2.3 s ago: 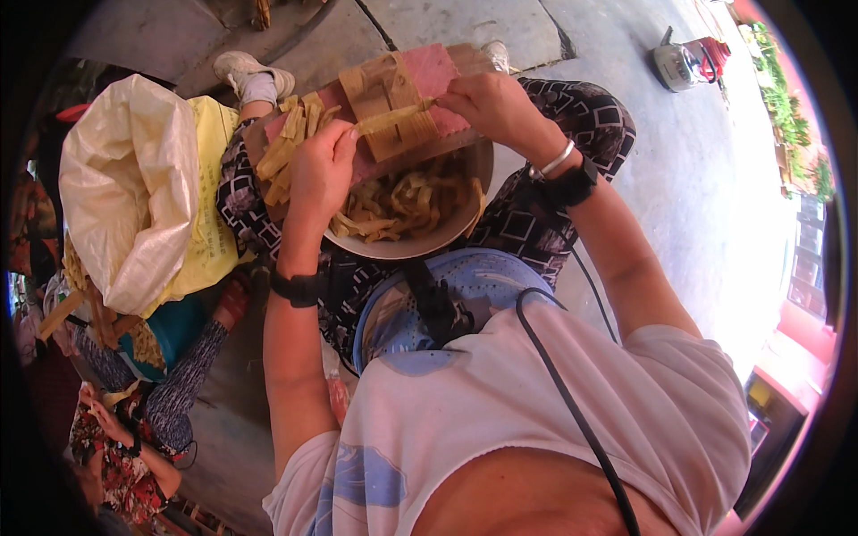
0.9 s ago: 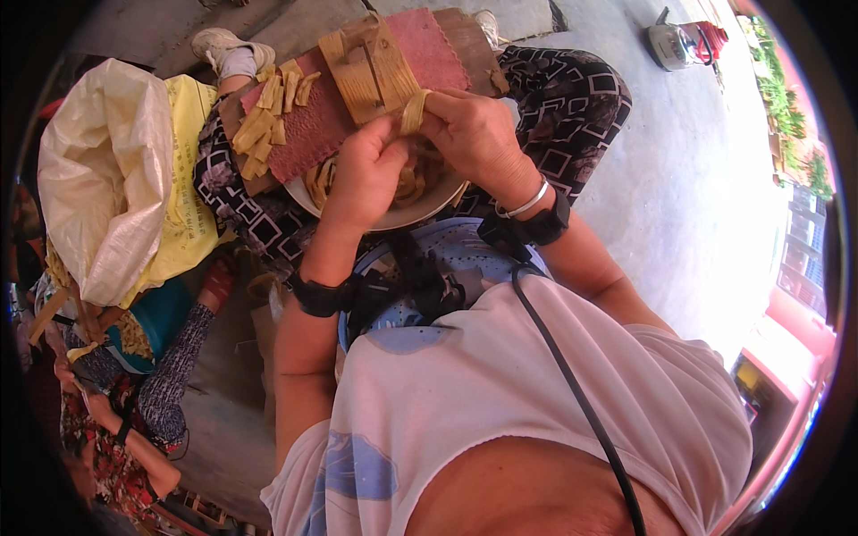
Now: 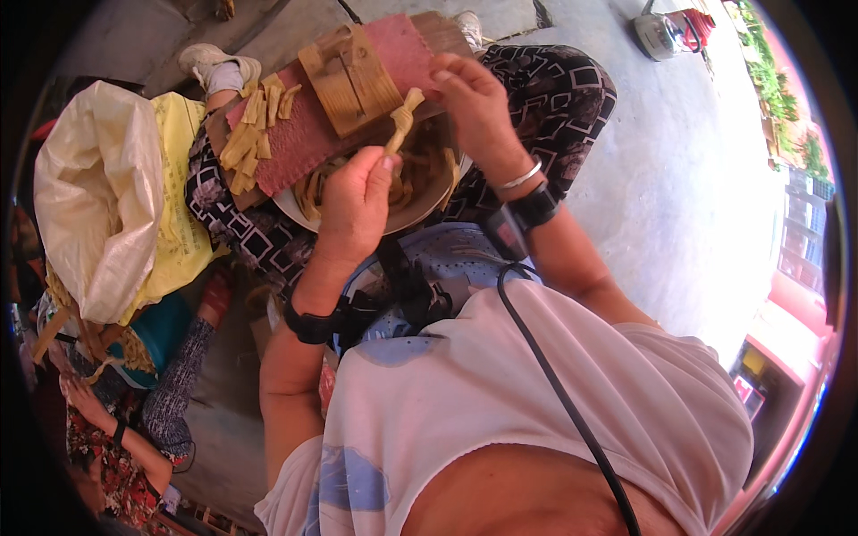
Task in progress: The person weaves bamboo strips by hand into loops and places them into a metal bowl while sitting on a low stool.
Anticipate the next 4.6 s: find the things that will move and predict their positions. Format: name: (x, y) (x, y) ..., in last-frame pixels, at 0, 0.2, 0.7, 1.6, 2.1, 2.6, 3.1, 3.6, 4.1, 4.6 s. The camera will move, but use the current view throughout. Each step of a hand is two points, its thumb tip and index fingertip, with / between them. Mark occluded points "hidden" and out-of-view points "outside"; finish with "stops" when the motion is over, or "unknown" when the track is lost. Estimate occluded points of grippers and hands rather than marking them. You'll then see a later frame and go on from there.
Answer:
pale yellow strip: (402, 121) (395, 129) (403, 140) (375, 107) (362, 119) (378, 150) (359, 134) (371, 128) (383, 148) (379, 146)
left hand: (398, 162)/(401, 166) (378, 158)/(377, 152) (374, 165)/(380, 170) (340, 122)/(339, 128) (348, 130)/(358, 138) (357, 170)/(371, 171) (337, 139)/(359, 127) (341, 141)/(359, 128) (377, 161)/(392, 143) (389, 143)/(391, 140)
right hand: (444, 76)/(440, 66) (446, 83)/(435, 65) (445, 126)/(457, 142) (427, 87)/(436, 94) (418, 142)/(411, 109) (405, 114)/(401, 118) (402, 153)/(394, 144) (414, 134)/(403, 122) (404, 147)/(397, 142) (407, 160)/(395, 154)

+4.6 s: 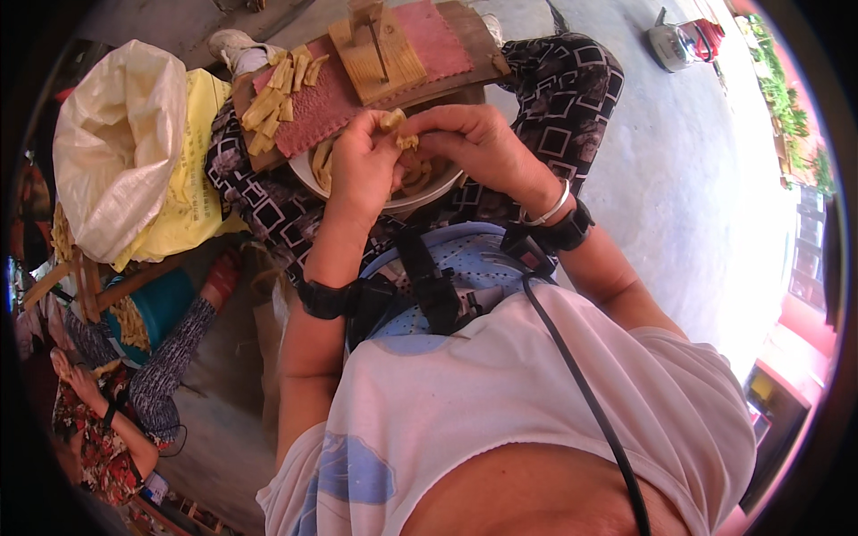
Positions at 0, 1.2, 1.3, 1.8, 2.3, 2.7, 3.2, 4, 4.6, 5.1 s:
pale yellow strip: (397, 127) (424, 129) (421, 128) (423, 123) (415, 136) (388, 147) (404, 146) (402, 200) (420, 211) (380, 180)
left hand: (407, 126)/(409, 124) (417, 136)/(420, 129) (419, 135)/(421, 129) (418, 130)/(417, 117) (401, 136)/(406, 134) (373, 141)/(379, 135) (405, 139)/(399, 107) (384, 194)/(398, 209) (416, 214)/(411, 212) (366, 169)/(384, 175)
right hand: (425, 140)/(413, 135) (435, 137)/(428, 128) (436, 136)/(429, 125) (443, 124)/(430, 111) (437, 145)/(426, 127) (426, 133)/(415, 118) (416, 119)/(414, 124) (432, 188)/(441, 208) (438, 206)/(452, 223) (479, 160)/(478, 155)

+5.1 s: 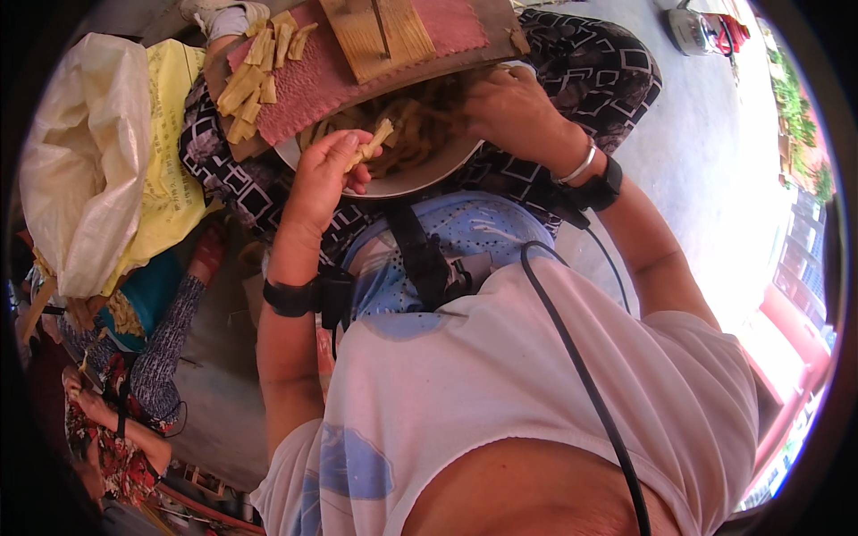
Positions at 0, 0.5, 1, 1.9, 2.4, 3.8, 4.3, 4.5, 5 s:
long pale yellow strip: hidden hidden (488, 176) (446, 54) (420, 67) (395, 60) (369, 24) (323, 38) (414, 65)
left hand: (354, 135)/(374, 140) (401, 146)/(401, 141) (483, 176)/(494, 142) (442, 89)/(456, 76) (430, 97)/(424, 58) (369, 80)/(371, 64) (357, 29)/(352, 26) (321, 39)/(319, 35) (377, 80)/(389, 89)
right hand: (476, 125)/(475, 119) (496, 92)/(486, 87) (511, 170)/(488, 147) (452, 65)/(452, 50) (420, 76)/(401, 73) (427, 54)/(418, 54) (408, 21)/(406, 13) (434, 12)/(423, 21) (441, 5)/(446, 7)

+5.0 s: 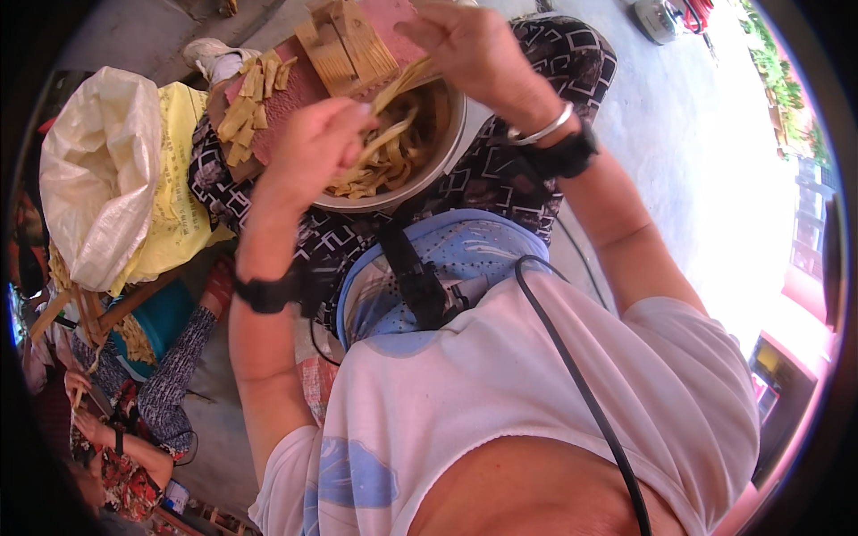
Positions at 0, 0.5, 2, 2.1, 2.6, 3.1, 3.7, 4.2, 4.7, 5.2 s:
long pale yellow strip: (393, 90) (396, 81) (388, 109) (385, 112) (402, 117) (372, 90) (337, 66) (376, 112) (384, 78) (406, 112)
left hand: (359, 105)/(373, 114) (400, 111)/(421, 98) (365, 138)/(365, 134) (367, 135)/(366, 130) (379, 138)/(378, 132) (353, 95)/(357, 98) (332, 62)/(331, 64) (371, 83)/(386, 88) (394, 107)/(406, 99) (402, 131)/(407, 93)
right hand: (410, 35)/(416, 37) (398, 89)/(386, 88) (432, 56)/(423, 38) (396, 110)/(382, 79) (440, 115)/(418, 100) (404, 84)/(400, 83) (395, 55)/(392, 49) (386, 76)/(389, 67) (393, 87)/(398, 89) (407, 104)/(385, 116)

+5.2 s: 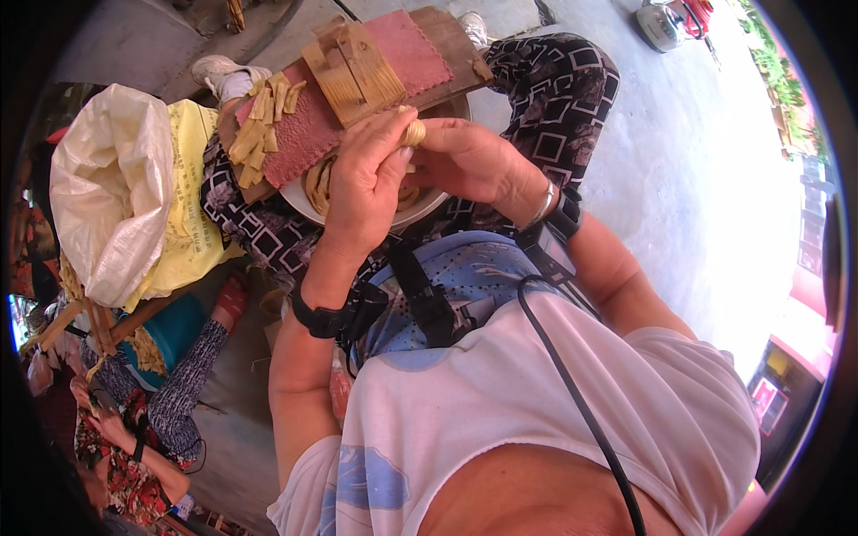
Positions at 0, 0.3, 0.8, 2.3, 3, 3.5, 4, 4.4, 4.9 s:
long pale yellow strip: (413, 133) (400, 126) (414, 127) (338, 96) (407, 123) (403, 107) (404, 115) (417, 111) (403, 126)
left hand: (409, 152)/(413, 114) (414, 128)/(404, 113) (402, 159)/(414, 168) (327, 95)/(322, 94) (373, 71)/(393, 77) (403, 129)/(405, 118) (417, 126)/(413, 114) (415, 153)/(427, 155) (380, 143)/(379, 135)
right hand: (414, 125)/(392, 136) (407, 137)/(394, 131) (428, 111)/(426, 108) (404, 74)/(405, 75) (403, 154)/(398, 153) (408, 107)/(418, 106) (405, 129)/(395, 125) (433, 79)/(430, 71) (421, 128)/(406, 117)

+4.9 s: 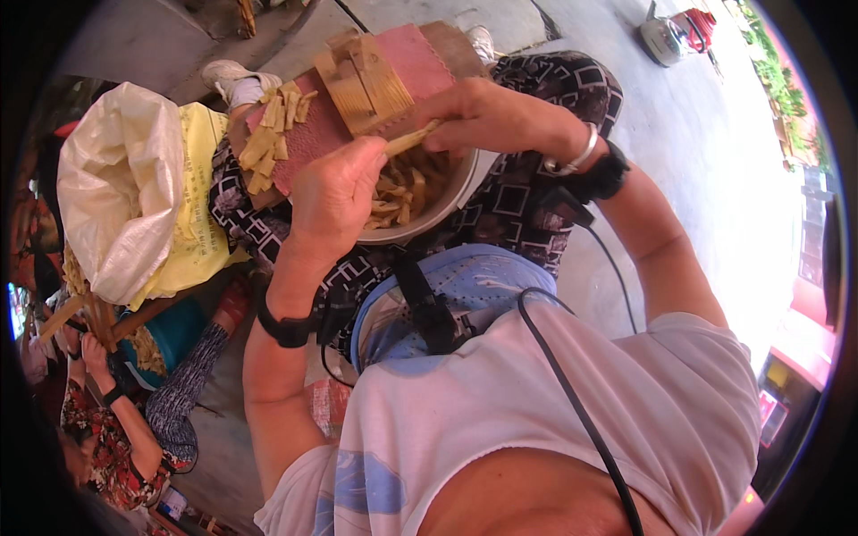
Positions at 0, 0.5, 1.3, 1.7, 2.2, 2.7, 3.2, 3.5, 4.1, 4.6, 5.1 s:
long pale yellow strip: (408, 141) (344, 103) (383, 111) (408, 126) (417, 120) (388, 125) (338, 103) (387, 129) (375, 143) (420, 135) (401, 124)
left hand: (384, 157)/(384, 150) (334, 106)/(329, 109) (390, 132)/(402, 132) (397, 138)/(400, 118) (407, 146)/(413, 160) (370, 135)/(370, 130) (341, 106)/(333, 103) (370, 114)/(374, 127) (361, 154)/(355, 155) (380, 121)/(401, 135) (400, 155)/(409, 138)
right hand: (426, 144)/(410, 132) (397, 96)/(395, 89) (394, 121)/(393, 119) (402, 131)/(398, 154) (425, 99)/(422, 97) (409, 131)/(398, 124) (407, 84)/(402, 76) (414, 123)/(399, 120) (400, 125)/(392, 117) (402, 154)/(391, 173) (406, 127)/(406, 118)

